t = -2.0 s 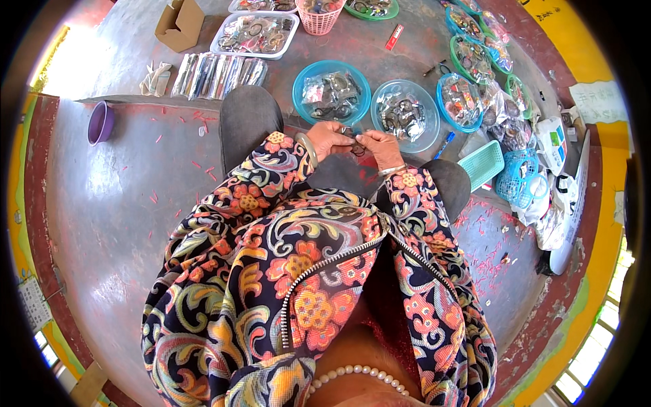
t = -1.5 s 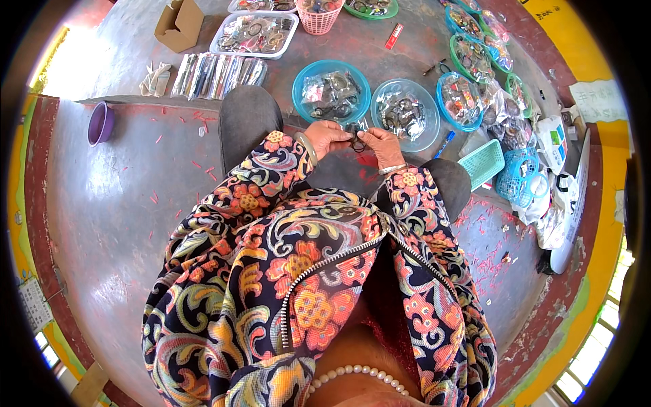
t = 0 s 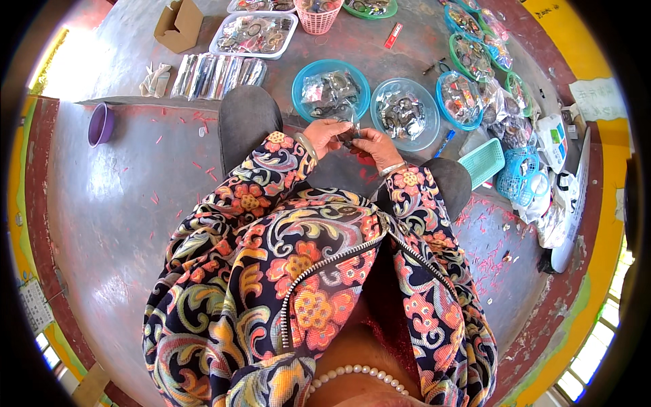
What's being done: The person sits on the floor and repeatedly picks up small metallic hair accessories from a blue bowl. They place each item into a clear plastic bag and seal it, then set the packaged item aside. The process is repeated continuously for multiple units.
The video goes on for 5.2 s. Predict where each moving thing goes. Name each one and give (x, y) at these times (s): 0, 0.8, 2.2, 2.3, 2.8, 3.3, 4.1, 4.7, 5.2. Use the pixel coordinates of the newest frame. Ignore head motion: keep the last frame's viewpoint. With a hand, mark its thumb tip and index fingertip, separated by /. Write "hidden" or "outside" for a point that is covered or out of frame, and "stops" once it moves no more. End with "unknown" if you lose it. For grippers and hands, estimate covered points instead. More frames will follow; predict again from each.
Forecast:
clear packet with thin dark hair ties: (350, 133) (350, 120) (351, 121) (355, 122) (349, 126) (350, 130) (341, 110) hidden hidden
left hand: (347, 123)/(350, 128) (351, 133)/(351, 134) (352, 137)/(347, 137) (353, 140)/(348, 140) (353, 141)/(350, 144) (353, 148)/(351, 150) (349, 160)/(345, 163) (348, 160)/(344, 164) (341, 162)/(338, 166)
right hand: (356, 142)/(353, 138) (360, 135)/(358, 136) (360, 133)/(358, 134) (359, 135)/(358, 136) (358, 136)/(358, 136) (363, 136)/(361, 136) (356, 108)/(354, 106) (442, 118)/(440, 119) (434, 121)/(425, 124)

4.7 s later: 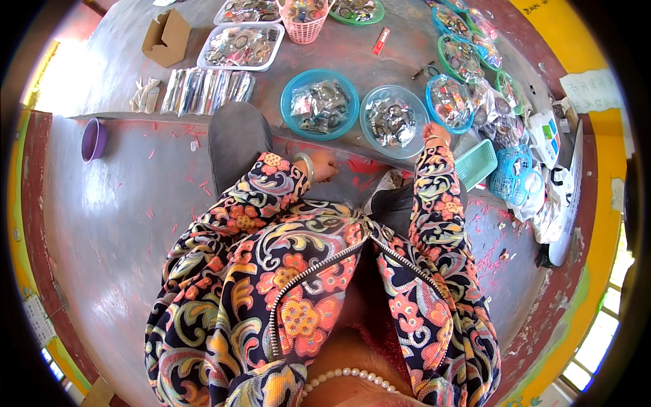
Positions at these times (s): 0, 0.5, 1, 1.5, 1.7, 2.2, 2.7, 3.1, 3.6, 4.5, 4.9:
clear packet with dark decorated hair tie: hidden hidden hidden (398, 121) (397, 116) (375, 109) (339, 137) (348, 136) (347, 160) (341, 159) (338, 160)
left hand: (339, 172)/(336, 175) (334, 174)/(330, 177) (333, 175)/(329, 178) (333, 175)/(329, 178) (332, 175)/(328, 177) (333, 131)/(337, 143) (325, 120)/(326, 120) (338, 141)/(340, 135) (345, 154)/(347, 154) (343, 153)/(344, 153) (341, 155)/(342, 152)
right hand: (433, 124)/(431, 125) (426, 128)/(417, 130) (421, 123)/(415, 124) (413, 117)/(413, 119) (413, 112)/(411, 113) (387, 113)/(387, 105) (360, 149)/(363, 142) (365, 142)/(366, 138) (355, 148)/(354, 140) (353, 151)/(353, 148) (351, 155)/(350, 151)

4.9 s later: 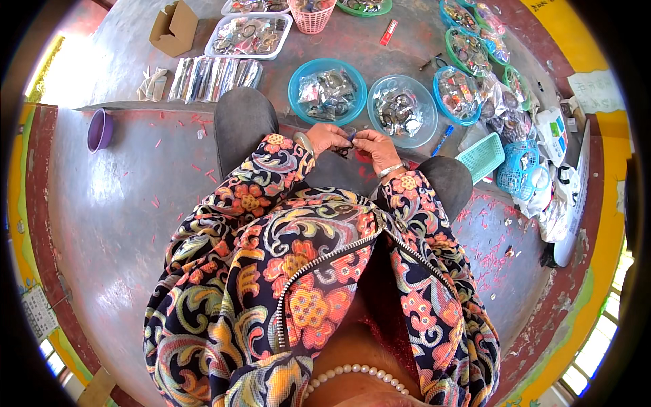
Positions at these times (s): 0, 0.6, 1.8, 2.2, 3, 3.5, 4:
clear packet with dark decorated hair tie: (344, 147) (340, 148) (345, 148) (349, 150) (349, 147) (361, 152) (350, 147)

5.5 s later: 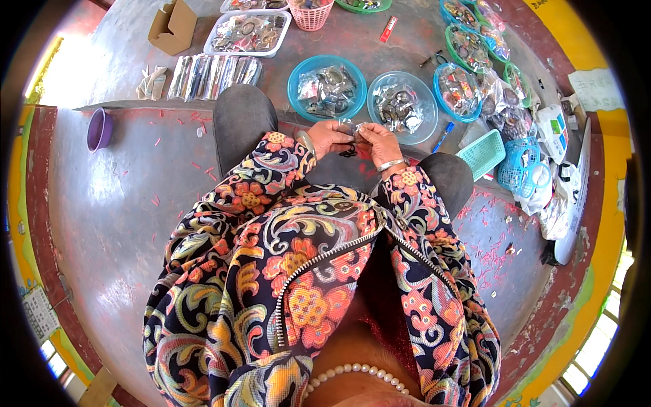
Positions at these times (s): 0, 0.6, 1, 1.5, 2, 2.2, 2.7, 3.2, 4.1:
clear packet with dark decorated hair tie: (349, 142) (347, 139) (346, 137) (354, 128) (332, 87) hidden hidden hidden hidden
left hand: (350, 134)/(352, 132) (347, 129)/(347, 130) (345, 125)/(345, 127) (338, 124)/(337, 124) (344, 133)/(346, 133) (346, 133)/(348, 133) (339, 130)/(342, 131) (334, 133)/(338, 135) (340, 129)/(344, 132)
right hand: (364, 128)/(362, 129) (363, 129)/(361, 130) (358, 133)/(357, 134) (364, 126)/(363, 124) (342, 79)/(340, 80) (342, 91)/(338, 93) (452, 113)/(449, 115) (397, 125)/(402, 117) (412, 108)/(406, 109)

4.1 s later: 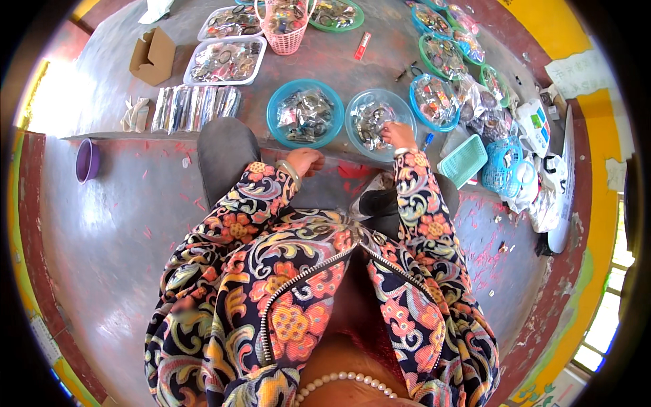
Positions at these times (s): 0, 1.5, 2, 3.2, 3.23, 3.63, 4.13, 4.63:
clear packet with dark ring hair tie: (380, 130) (333, 146) (336, 150) (336, 160) (336, 160) (329, 162) (338, 150) (337, 152)
right hand: (388, 124)/(381, 125) (342, 153)/(341, 157) (340, 155)/(339, 156) (347, 147)/(340, 152) (346, 147)/(340, 152) (343, 152)/(338, 154) (352, 145)/(348, 147) (349, 147)/(342, 149)

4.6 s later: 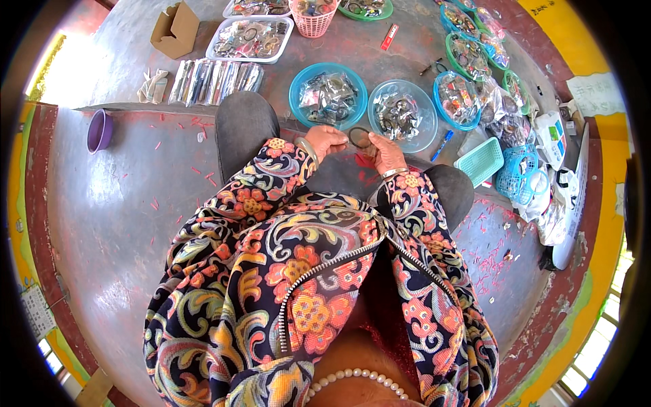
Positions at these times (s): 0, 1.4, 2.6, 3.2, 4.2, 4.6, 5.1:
clear packet with dark ring hair tie: (360, 138) (336, 104) hidden hidden hidden hidden hidden
clear packet with black ring hair tie: hidden hidden hidden hidden (394, 111) (375, 93) (359, 119)
left hand: (344, 137)/(344, 137) (335, 107)/(334, 110) (334, 140)/(343, 115) (355, 132)/(364, 132) (337, 143)/(343, 143) (338, 131)/(342, 132) (351, 126)/(353, 129)
right hand: (373, 135)/(366, 136) (369, 137)/(364, 137) (355, 150)/(347, 152) (413, 117)/(407, 119) (411, 107)/(404, 108) (398, 97)/(387, 97) (387, 123)/(381, 123)

